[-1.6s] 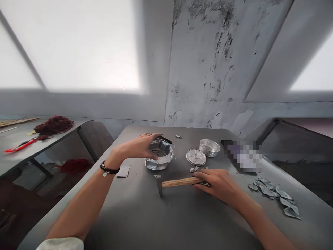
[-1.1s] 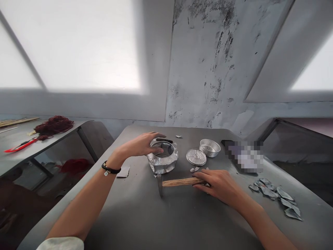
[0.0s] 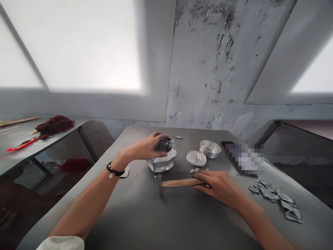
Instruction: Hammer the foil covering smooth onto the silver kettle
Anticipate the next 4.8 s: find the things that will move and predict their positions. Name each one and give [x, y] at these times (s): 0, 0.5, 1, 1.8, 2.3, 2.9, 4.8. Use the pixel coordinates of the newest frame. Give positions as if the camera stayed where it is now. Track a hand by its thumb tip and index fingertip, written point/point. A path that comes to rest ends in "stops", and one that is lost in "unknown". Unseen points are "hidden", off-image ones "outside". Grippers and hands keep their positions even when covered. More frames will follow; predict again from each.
left hand: [168, 155]/[170, 139] [170, 158]/[174, 140] [167, 159]/[169, 141] [168, 162]/[168, 137] [167, 158]/[165, 132] [167, 151]/[164, 131] unknown

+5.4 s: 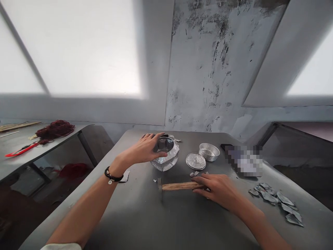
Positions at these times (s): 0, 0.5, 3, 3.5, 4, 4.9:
foil-covered silver kettle: [165, 154] [162, 162] [167, 161] [164, 164] [163, 163] [163, 157]
wooden-handled hammer: [182, 186] [183, 185] [197, 185] [196, 187] [191, 192] [184, 194]
left hand: [168, 154]/[166, 134] [167, 155]/[166, 138] [176, 158]/[176, 146] [177, 160]/[177, 147] [175, 159]/[177, 147] [176, 150]/[178, 142]
right hand: [198, 188]/[193, 183] [197, 189]/[193, 183] [203, 177]/[192, 171] [207, 172]/[200, 166] [202, 181]/[194, 173] [191, 189]/[194, 182]

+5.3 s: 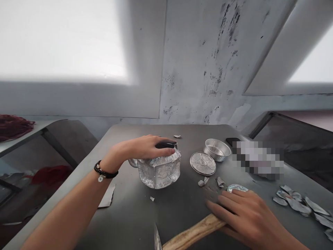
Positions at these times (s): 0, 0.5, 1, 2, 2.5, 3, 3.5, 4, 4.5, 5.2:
foil-covered silver kettle: [159, 168] [159, 172] [159, 174] [159, 172] [155, 163] [158, 167] [158, 166] [164, 165] [164, 160] [170, 152]
wooden-handled hammer: [196, 233] [205, 205] [206, 188] [236, 168] [203, 176] [206, 175] [223, 164] [230, 171] [261, 163] [219, 167]
left hand: [177, 152]/[176, 144] [176, 149]/[175, 151] [179, 150]/[175, 151] [177, 149]/[173, 150] [171, 144]/[162, 149] [177, 152]/[166, 153] [177, 151]/[166, 154] [165, 164]/[164, 152] [163, 156]/[173, 148] [170, 166]/[174, 135]
right hand: [215, 215]/[209, 207] [226, 203]/[216, 188] [222, 192]/[217, 183] [238, 182]/[227, 179] [217, 189]/[218, 185] [220, 187]/[216, 183] [227, 180]/[225, 176] [236, 177]/[232, 169] [248, 173]/[240, 167] [228, 182]/[222, 175]

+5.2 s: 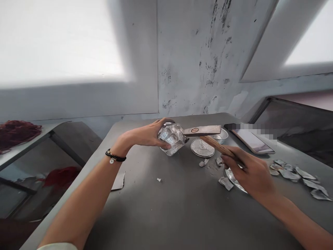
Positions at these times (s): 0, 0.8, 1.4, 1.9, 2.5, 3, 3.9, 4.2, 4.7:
foil-covered silver kettle: [171, 138] [174, 138] [170, 126] [175, 109] [160, 106] [168, 118] [173, 114] [175, 117] [176, 142]
wooden-handled hammer: [215, 145] [207, 148] [208, 152] [216, 149] [203, 189] [218, 156] [230, 139] [234, 129] [219, 137]
left hand: [172, 148]/[174, 122] [178, 135]/[172, 120] [165, 117]/[163, 110] [161, 96]/[164, 90] [143, 92]/[166, 94] [151, 106]/[169, 109] [158, 102]/[170, 109] [178, 113]/[164, 103] [187, 139]/[172, 130]
right hand: [223, 155]/[219, 152] [220, 158]/[217, 153] [222, 156]/[219, 148] [226, 154]/[222, 147] [225, 170]/[219, 158] [226, 168]/[222, 159] [231, 154]/[227, 155] [231, 147]/[227, 152] [223, 152]/[223, 156]

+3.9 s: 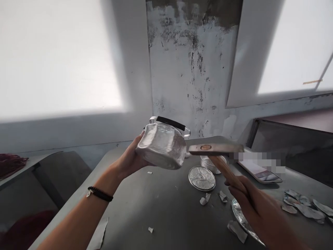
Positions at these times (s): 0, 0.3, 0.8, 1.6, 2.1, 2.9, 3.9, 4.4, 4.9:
foil-covered silver kettle: [163, 144] [165, 147] [169, 175] [165, 173] [164, 169] [164, 174] [164, 169] stops
wooden-handled hammer: [225, 169] [227, 157] [214, 167] [205, 176] [200, 181] [198, 183] [210, 180] [209, 175] [203, 179]
left hand: [148, 134]/[161, 138] [167, 144]/[155, 133] [180, 171]/[165, 160] [171, 157]/[164, 165] [168, 149]/[163, 156] [168, 159]/[156, 168] [166, 151]/[159, 163] stops
right hand: [229, 189]/[227, 190] [228, 179]/[228, 185] [221, 185]/[223, 191] [218, 192]/[221, 195] [215, 194]/[217, 196] [217, 198]/[217, 193] [220, 197]/[219, 188] [220, 194]/[220, 187] [219, 195]/[220, 191]

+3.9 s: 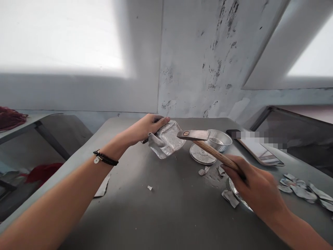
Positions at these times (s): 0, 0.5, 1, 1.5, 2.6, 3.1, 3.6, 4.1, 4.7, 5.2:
foil-covered silver kettle: [165, 139] [166, 139] [165, 139] [170, 155] [172, 163] stops
wooden-handled hammer: [214, 153] [213, 148] [206, 151] [219, 141] [212, 145] [210, 148] [208, 148] [206, 149] stops
left hand: [172, 119]/[162, 130] [172, 119]/[163, 131] [173, 119]/[161, 131] [182, 151]/[175, 150] [142, 89]/[162, 104] [131, 87]/[143, 101] [135, 86]/[137, 105] [141, 92]/[132, 105] [138, 98]/[122, 104] [132, 95]/[118, 104]
right hand: [222, 168]/[222, 161] [224, 166]/[222, 160] [221, 166]/[221, 163] [230, 159]/[229, 159] [222, 164]/[224, 163] [220, 165]/[221, 164] [220, 165]/[220, 164] [218, 166]/[219, 166] stops

